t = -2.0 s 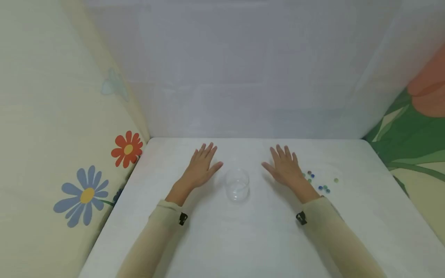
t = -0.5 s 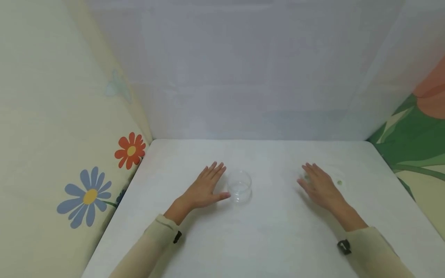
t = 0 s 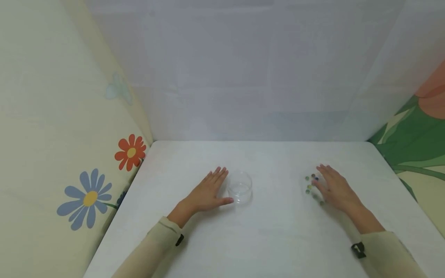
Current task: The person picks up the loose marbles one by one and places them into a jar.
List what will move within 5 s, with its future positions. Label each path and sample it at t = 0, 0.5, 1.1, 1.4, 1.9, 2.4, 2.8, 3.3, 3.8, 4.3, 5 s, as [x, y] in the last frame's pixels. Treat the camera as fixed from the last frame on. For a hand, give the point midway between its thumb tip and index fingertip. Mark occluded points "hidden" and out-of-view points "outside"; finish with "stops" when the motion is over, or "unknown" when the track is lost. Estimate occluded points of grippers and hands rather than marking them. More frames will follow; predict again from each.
pale yellow-green marble: [340, 184] [340, 184] [340, 184] [340, 184] [340, 184] [340, 184] [340, 183] [338, 180] [331, 177] [319, 177] [301, 178]
right hand: [308, 174] [323, 172] [334, 180] [336, 181] [334, 183] [334, 184] [334, 184] [330, 179] [322, 176] [310, 176] [292, 177]

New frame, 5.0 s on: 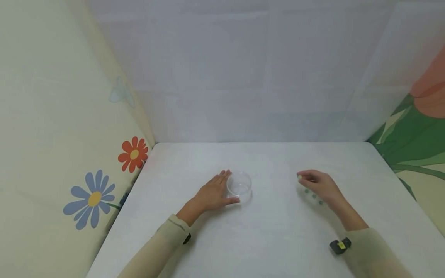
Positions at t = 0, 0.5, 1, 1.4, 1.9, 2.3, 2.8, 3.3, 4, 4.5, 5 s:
pale yellow-green marble: [300, 177] [289, 175] [276, 173] [266, 174] [253, 175] [248, 176] [246, 177] hidden hidden hidden hidden
right hand: [291, 177] [280, 175] [268, 174] [256, 175] [244, 177] [240, 177] [238, 177] [241, 177] [258, 177] [278, 175] [300, 172]

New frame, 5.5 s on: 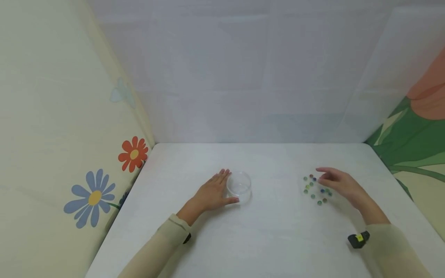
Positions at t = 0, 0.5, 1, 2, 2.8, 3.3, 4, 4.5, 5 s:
blue marble: [314, 179] [314, 179] [314, 179] [314, 179] [315, 177] [315, 172] [304, 171] [296, 173] [287, 173]
right hand: [309, 174] [310, 176] [308, 179] [307, 179] [309, 177] [307, 173] [295, 172] [286, 173] [277, 174]

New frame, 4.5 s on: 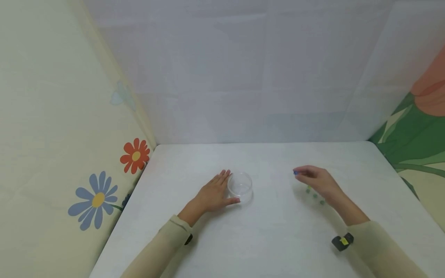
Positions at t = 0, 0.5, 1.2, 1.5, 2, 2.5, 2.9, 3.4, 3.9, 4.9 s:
blue marble: [296, 173] [287, 173] [270, 174] [264, 174] [256, 174] [251, 175] [248, 176] [246, 176] [245, 177] [242, 185]
right hand: [287, 173] [278, 174] [262, 176] [256, 176] [247, 175] [243, 176] stops

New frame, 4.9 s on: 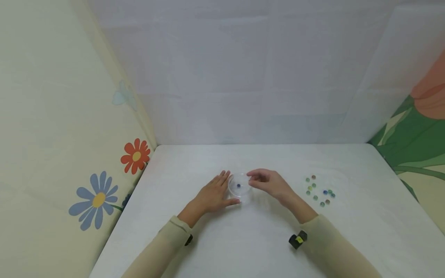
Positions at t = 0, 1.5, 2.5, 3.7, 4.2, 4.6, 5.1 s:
right hand: [240, 180] [276, 175] [302, 169] [305, 173] stops

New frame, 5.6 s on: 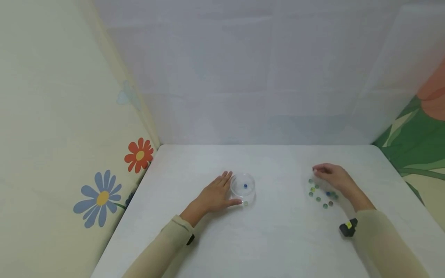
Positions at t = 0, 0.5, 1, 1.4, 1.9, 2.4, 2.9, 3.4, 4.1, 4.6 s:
reddish-brown marble: [315, 170] [312, 169] [309, 168] [304, 169] [296, 169] [287, 169] [278, 171] [268, 173] [261, 174] [257, 175]

